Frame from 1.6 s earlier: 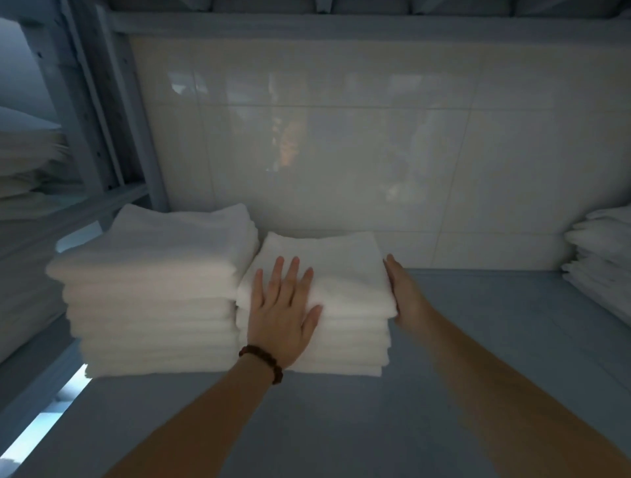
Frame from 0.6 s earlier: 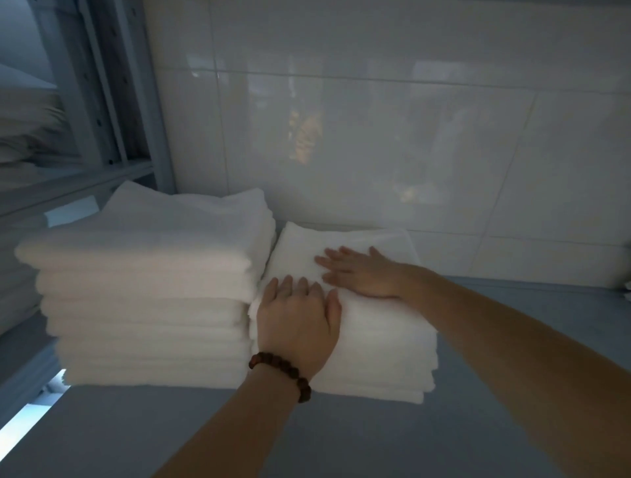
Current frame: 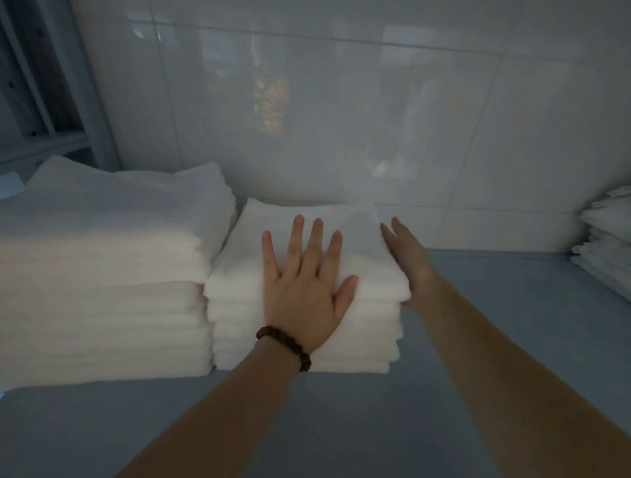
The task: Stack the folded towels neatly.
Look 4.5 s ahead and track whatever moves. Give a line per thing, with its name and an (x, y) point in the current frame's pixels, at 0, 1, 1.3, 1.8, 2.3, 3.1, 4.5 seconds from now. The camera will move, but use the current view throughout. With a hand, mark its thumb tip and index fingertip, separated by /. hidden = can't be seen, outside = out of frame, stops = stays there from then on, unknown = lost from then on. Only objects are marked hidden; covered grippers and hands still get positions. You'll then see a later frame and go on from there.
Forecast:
taller stack of folded white towels: (110, 274) (110, 274) (110, 274) (110, 274) (110, 274) (107, 266) (136, 277)
left hand: (348, 272)/(329, 236) (282, 293)/(255, 266) (240, 313)/(220, 277) (6, 356)/(9, 316) outside outside (97, 223)/(75, 197)
right hand: (392, 218)/(368, 231) (356, 271)/(359, 257) (351, 307)/(357, 275) (181, 329)/(209, 297) outside (175, 269)/(204, 214) (63, 216)/(58, 207)

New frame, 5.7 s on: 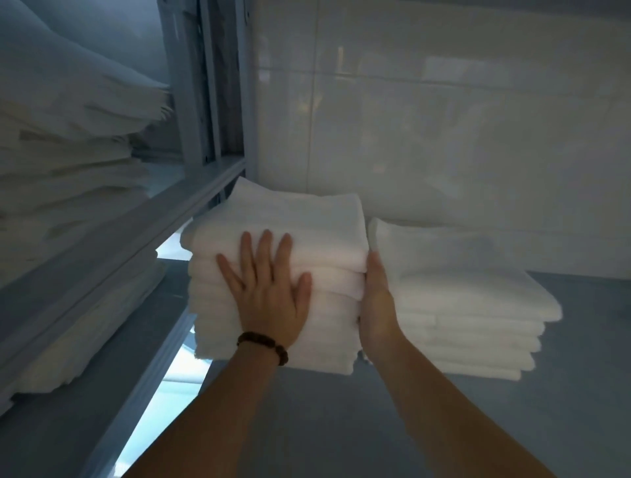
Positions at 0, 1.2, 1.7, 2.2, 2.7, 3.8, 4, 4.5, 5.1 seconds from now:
taller stack of folded white towels: (278, 276) (289, 272) (291, 270) (290, 267) (288, 269) (294, 276) (292, 277) (287, 275) (287, 275)
left hand: (303, 268)/(284, 236) (218, 249)/(208, 229) (202, 262)/(214, 271) (223, 231)/(196, 222) (205, 235)/(209, 237) (231, 292)/(197, 285) (211, 292)/(190, 287) (290, 332)/(257, 306) (592, 402)/(535, 349)
right hand: (369, 247)/(349, 248) (290, 293)/(295, 252) (289, 303)/(293, 264) (293, 260)/(311, 222) (393, 225)/(353, 227) (312, 321)/(320, 280) (309, 318)/(306, 282) (378, 360)/(389, 318) outside

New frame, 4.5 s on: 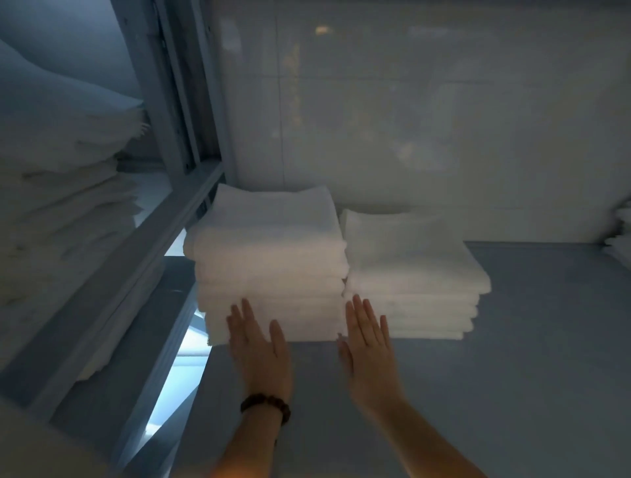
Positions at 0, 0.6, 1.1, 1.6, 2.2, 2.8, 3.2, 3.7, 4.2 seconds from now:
left hand: (271, 320)/(243, 301) (481, 358)/(451, 322) (481, 335)/(454, 300) (432, 282)/(413, 256) (430, 290)/(400, 267) (430, 274)/(403, 258) (425, 277)/(401, 266) (407, 289)/(392, 262) (394, 290)/(382, 263)
right hand: (341, 336)/(349, 303) (544, 368)/(540, 331) (536, 329)/(523, 308) (452, 255)/(440, 264) (422, 249)/(414, 232) (451, 229)/(431, 233) (465, 265)/(447, 270) (435, 291)/(445, 262) (411, 321)/(408, 294)

